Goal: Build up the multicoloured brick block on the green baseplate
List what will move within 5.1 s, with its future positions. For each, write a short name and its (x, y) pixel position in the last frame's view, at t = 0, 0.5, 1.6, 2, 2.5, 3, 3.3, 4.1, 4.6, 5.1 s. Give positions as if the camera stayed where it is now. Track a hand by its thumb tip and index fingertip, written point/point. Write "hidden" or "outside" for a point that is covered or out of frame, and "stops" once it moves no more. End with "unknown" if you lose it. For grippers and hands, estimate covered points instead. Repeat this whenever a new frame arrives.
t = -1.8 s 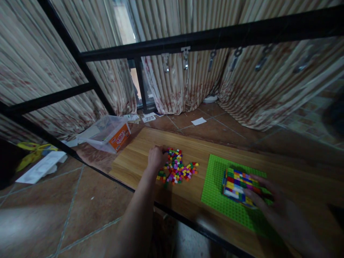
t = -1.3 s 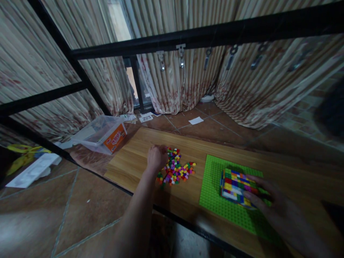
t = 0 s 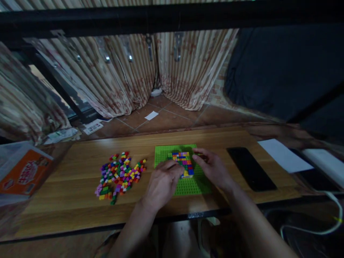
left hand: (182, 172)/(185, 175) (185, 174)/(189, 175) (186, 176)/(191, 178) (187, 173)/(190, 170) (185, 173)/(188, 169) (184, 173)/(188, 170) (185, 173)/(188, 169) (168, 165)/(171, 160) (113, 160)/(111, 157) (116, 165)/(118, 162)
right hand: (193, 157)/(191, 151) (193, 158)/(190, 153) (193, 159)/(190, 155) (191, 160)/(189, 156) (188, 180)/(189, 152) (188, 177)/(187, 154) (189, 169)/(189, 153) (189, 169)/(189, 158) (189, 165)/(190, 160) (190, 166)/(190, 161)

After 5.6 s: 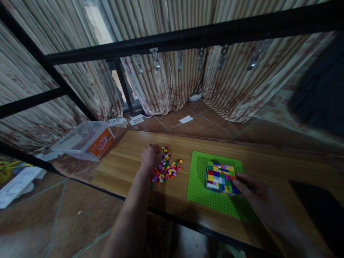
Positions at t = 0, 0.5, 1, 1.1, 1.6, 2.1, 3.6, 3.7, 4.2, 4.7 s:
small lime green brick: hidden (219, 171) (222, 177) (223, 179) (249, 175) (236, 177) (229, 184) (229, 184) (231, 184) hidden
small orange brick: hidden (215, 168) hidden hidden hidden (182, 161) hidden hidden hidden hidden
left hand: (159, 153)/(160, 151) (221, 175)/(216, 170) (225, 175)/(222, 177) (225, 175)/(222, 177) (181, 165)/(182, 168) (187, 164)/(190, 161) (222, 186)/(228, 181) (223, 187)/(229, 182) (224, 187)/(229, 180) (223, 187)/(227, 174)
right hand: (234, 180)/(232, 176) (221, 175)/(219, 169) (222, 178)/(218, 179) (223, 179)/(218, 178) (246, 179)/(249, 177) (236, 182)/(234, 179) (233, 190)/(229, 187) (233, 190)/(228, 189) (237, 188)/(234, 186) (231, 182)/(232, 180)

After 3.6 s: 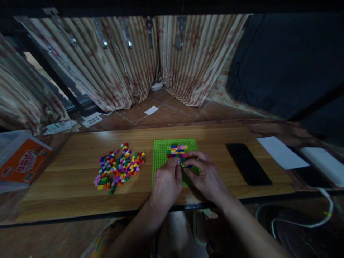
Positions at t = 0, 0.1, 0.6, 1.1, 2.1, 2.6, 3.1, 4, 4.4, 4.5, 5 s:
small lime green brick: (183, 164) (183, 164) (184, 163) hidden hidden (196, 158) (195, 157) (195, 153) hidden hidden hidden
left hand: (178, 168)/(182, 161) (179, 168)/(183, 162) (180, 168)/(184, 160) (180, 168)/(181, 155) (140, 154)/(141, 145) (120, 156)/(124, 154) (119, 152)/(121, 154) (177, 164)/(179, 165) stops
right hand: (187, 168)/(183, 167) (186, 168)/(183, 168) (189, 165)/(187, 164) (185, 161)/(187, 159) (188, 158)/(191, 158) (188, 158)/(190, 158) (189, 157)/(191, 156) (191, 152)/(190, 152) (182, 159)/(186, 152) stops

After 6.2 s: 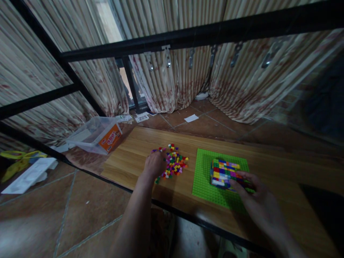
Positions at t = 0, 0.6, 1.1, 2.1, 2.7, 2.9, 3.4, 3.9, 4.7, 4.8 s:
small light purple brick: hidden (190, 158) (219, 171) (229, 181) stops
left hand: (165, 163)/(168, 159) (193, 160)/(192, 157) (225, 173)/(223, 172) (169, 160)/(168, 160) (214, 173)/(218, 176) (222, 182)/(225, 186) (225, 183)/(226, 184) (225, 183)/(224, 188) (159, 152)/(163, 150) (160, 153)/(164, 151)
right hand: (232, 179)/(235, 175) (234, 176)/(232, 171) (225, 173)/(220, 174) (235, 184)/(231, 181) (232, 184)/(229, 182) (233, 184)/(229, 182) (239, 177)/(241, 171) (230, 177)/(238, 168) (241, 174)/(245, 170) (240, 174)/(244, 170)

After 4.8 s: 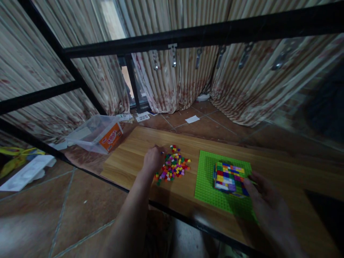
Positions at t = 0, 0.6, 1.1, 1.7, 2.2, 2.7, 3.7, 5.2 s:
small lime green brick: (252, 182) (253, 183) (259, 182) (255, 180) (249, 181) hidden hidden hidden
small white brick: (163, 153) (188, 163) (219, 177) (229, 179) hidden hidden hidden hidden
left hand: (162, 154)/(166, 152) (164, 155)/(166, 155) (216, 178)/(220, 178) (228, 184)/(229, 185) (225, 186)/(230, 182) (223, 184)/(227, 174) (172, 155)/(174, 154) (227, 186)/(229, 183)
right hand: (245, 178)/(248, 174) (244, 178)/(248, 174) (251, 178)/(251, 172) (246, 178)/(245, 172) (242, 179)/(245, 172) (231, 179)/(244, 170) (238, 178)/(243, 173) (242, 176)/(243, 171)

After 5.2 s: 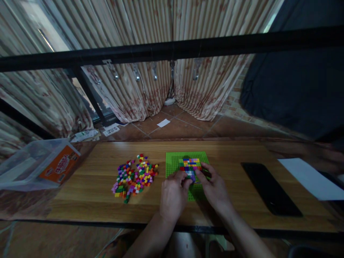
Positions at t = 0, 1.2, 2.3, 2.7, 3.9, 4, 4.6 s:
left hand: (189, 181)/(190, 178) (174, 183)/(175, 167) (183, 169)/(176, 161) (183, 168)/(179, 163) (133, 176)/(140, 175) (134, 177)/(144, 173) (138, 180)/(143, 176)
right hand: (197, 169)/(200, 163) (192, 167)/(201, 159) (190, 167)/(196, 157) stops

